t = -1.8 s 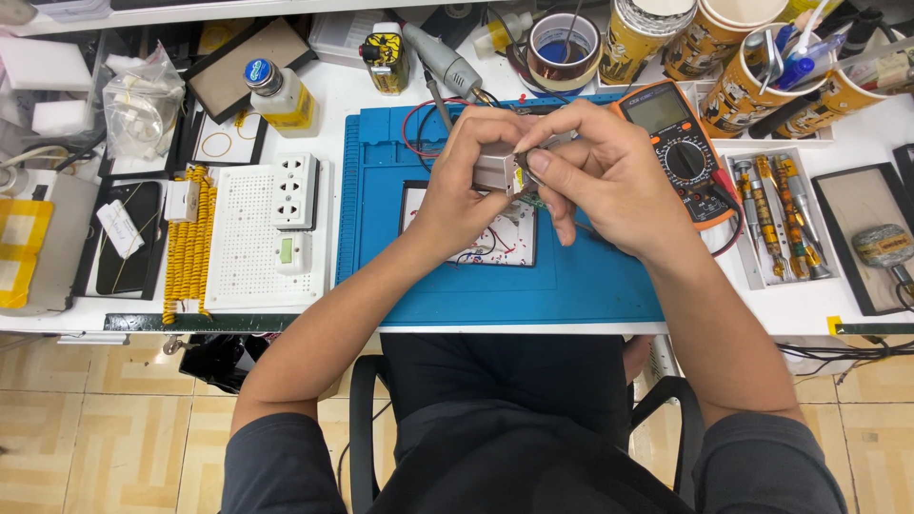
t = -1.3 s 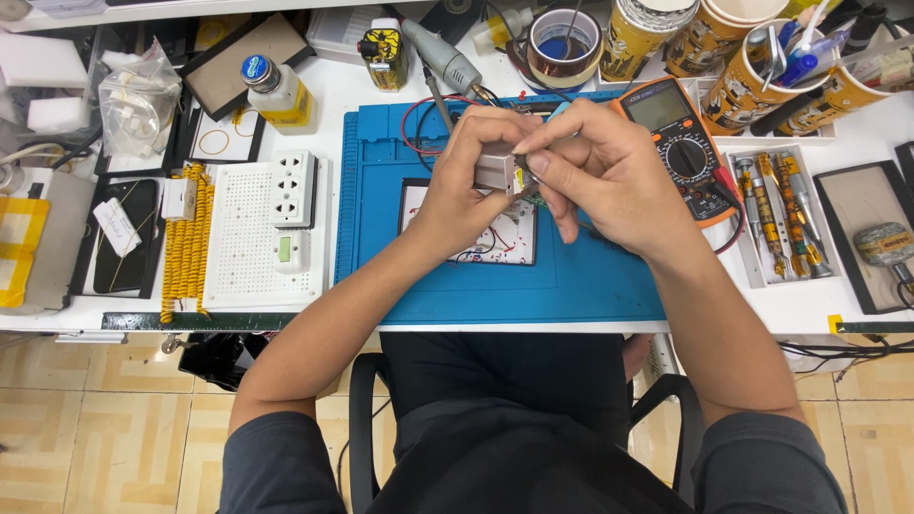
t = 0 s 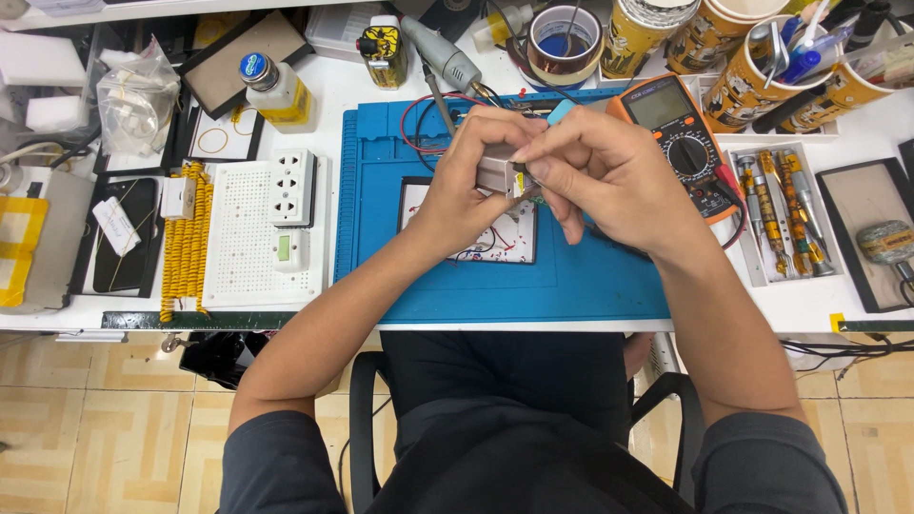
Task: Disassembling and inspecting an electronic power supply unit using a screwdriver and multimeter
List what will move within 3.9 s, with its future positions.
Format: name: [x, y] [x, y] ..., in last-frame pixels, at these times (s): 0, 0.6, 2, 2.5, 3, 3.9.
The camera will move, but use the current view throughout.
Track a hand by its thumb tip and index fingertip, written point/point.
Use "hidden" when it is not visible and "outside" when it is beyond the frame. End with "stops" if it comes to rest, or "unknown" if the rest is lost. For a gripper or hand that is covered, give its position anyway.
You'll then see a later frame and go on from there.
metal power supply unit: [504, 176] [504, 177] [505, 172] [505, 175] [503, 172] [498, 118]
small yellow sticker: [520, 181] [519, 181] [520, 176] [520, 178] [519, 178] [466, 114]
left hand: [546, 178]/[528, 146] [548, 183]/[529, 147] [544, 177]/[524, 144] [545, 184]/[528, 147] [544, 184]/[528, 146] [506, 132]/[484, 90]
right hand: [537, 169]/[518, 153] [536, 170]/[515, 159] [537, 165]/[518, 150] [536, 168]/[516, 155] [534, 167]/[516, 155] [585, 75]/[562, 72]

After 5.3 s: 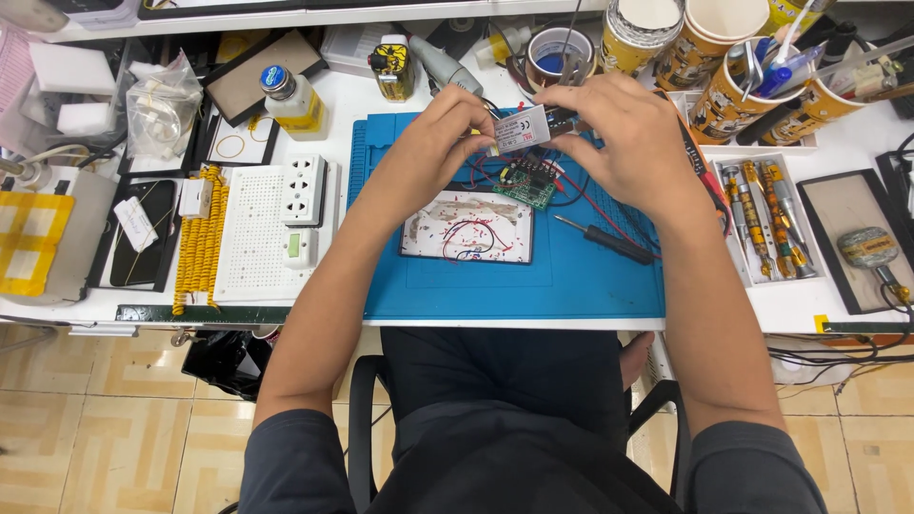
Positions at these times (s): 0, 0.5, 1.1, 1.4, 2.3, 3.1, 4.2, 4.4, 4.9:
metal power supply unit: [531, 128] [529, 117] [531, 121] [534, 123] [545, 133] [541, 123] [483, 177] [478, 189] [464, 207]
small yellow sticker: [494, 146] [490, 132] [490, 139] [491, 149] [482, 173] [417, 182] hidden hidden hidden
left hand: [488, 139]/[488, 133] [486, 126]/[484, 107] [485, 127]/[486, 124] [478, 143]/[480, 133] [463, 181]/[465, 167] [443, 180]/[409, 189] [249, 386]/[243, 394] [369, 391]/[368, 364] [465, 238]/[445, 176]
right hand: [549, 140]/[543, 97] [550, 135]/[559, 79] [547, 136]/[559, 87] [551, 142]/[565, 85] [557, 145]/[585, 93] [559, 160]/[590, 97] [498, 178]/[512, 138] [485, 187]/[496, 154] [490, 166]/[491, 161]

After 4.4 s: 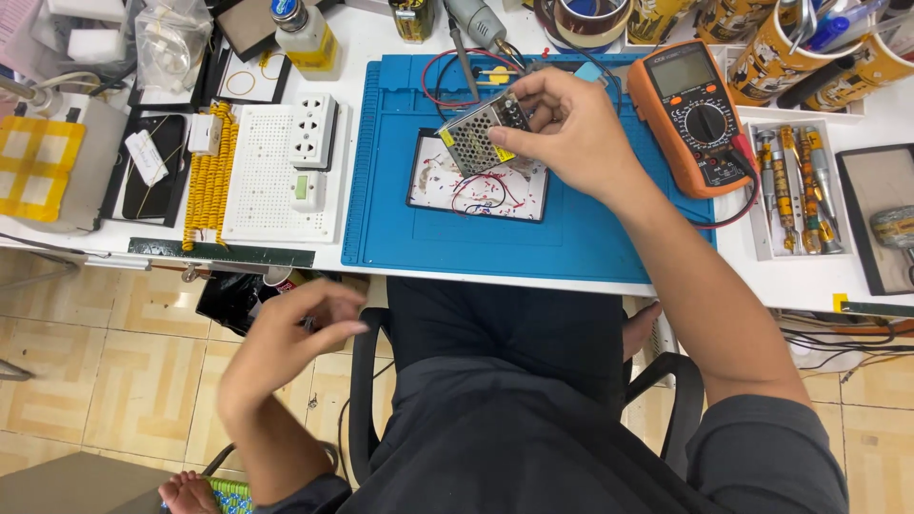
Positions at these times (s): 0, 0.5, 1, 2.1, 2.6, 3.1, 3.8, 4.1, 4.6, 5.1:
metal power supply unit: [486, 134] [469, 152] [469, 179] [408, 82] [388, 89] stops
black-rimmed white tray: [478, 181] [478, 181] [483, 187] [432, 68] [412, 94] stops
green circuit board with wires: hidden hidden [546, 135] [551, 75] [457, 59] [447, 63] stops
white perforated socket board: [283, 171] [283, 171] [283, 171] [283, 171] [283, 171] [283, 171] [351, 219] [450, 241] [451, 246] [487, 216]
left hand: [364, 334]/[365, 308] [469, 188]/[452, 118] [471, 241]/[466, 132] [431, 120]/[386, 70] [466, 394]/[482, 392] [344, 182]/[275, 139] [350, 209]/[315, 150] [469, 191]/[452, 168] [456, 245]/[475, 171] [480, 198]/[473, 155]
right hand: [494, 134]/[508, 99] [499, 109]/[502, 106] [536, 174]/[555, 75] [531, 105]/[559, 14] [451, 84]/outside unknown

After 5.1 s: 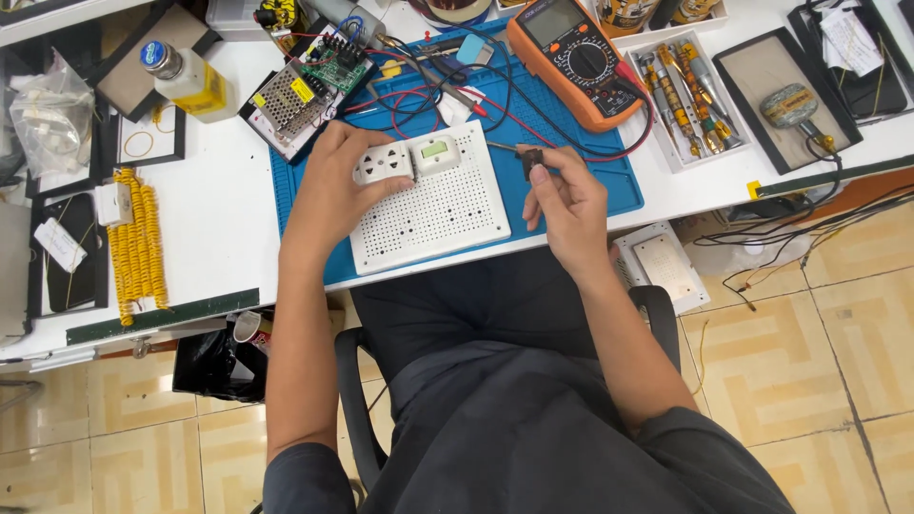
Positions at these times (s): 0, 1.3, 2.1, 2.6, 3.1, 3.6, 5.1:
orange and silver precision screwdriver: hidden hidden hidden hidden [723, 48] [547, 154] hidden
left hand: [411, 183]/[391, 144] [302, 8]/[297, 53] [314, 14]/[324, 57] [317, 16]/[326, 57] [309, 12]/[317, 54] [305, 14]/[318, 50] [307, 20]/[320, 56]
right hand: [539, 167]/[523, 156] [411, 59]/[410, 49] [735, 72]/[739, 53] [659, 91]/[668, 90] [720, 51]/[713, 46] [541, 171]/[551, 150] [683, 69]/[708, 73]

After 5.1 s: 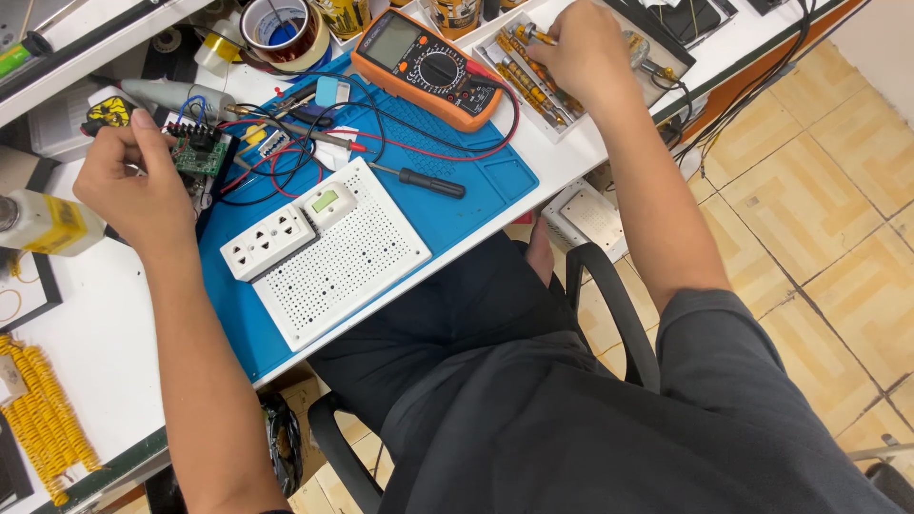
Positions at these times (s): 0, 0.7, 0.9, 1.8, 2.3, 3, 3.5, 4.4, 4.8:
orange and silver precision screwdriver: hidden hidden [439, 54] [199, 200] [219, 206] [220, 192] [195, 199] [174, 203] [187, 198]
orange and silver precision screwdriver: hidden hidden [475, 31] [215, 184] [243, 201] [240, 149] [235, 151] [243, 174] [250, 186]
left hand: [136, 116]/[167, 146] [140, 116]/[167, 146] [153, 129]/[167, 169] [104, 120]/[127, 165] [118, 114]/[139, 159] [175, 150]/[189, 119] [188, 173]/[185, 172] [113, 167]/[192, 142] [198, 159]/[207, 151]
right hand: [528, 47]/[551, 44] outside [438, 57]/[435, 44] [209, 211]/[190, 198] [233, 216]/[210, 201] [232, 192]/[230, 171] [217, 145]/[230, 148] [233, 190]/[238, 179] [270, 209]/[262, 185]

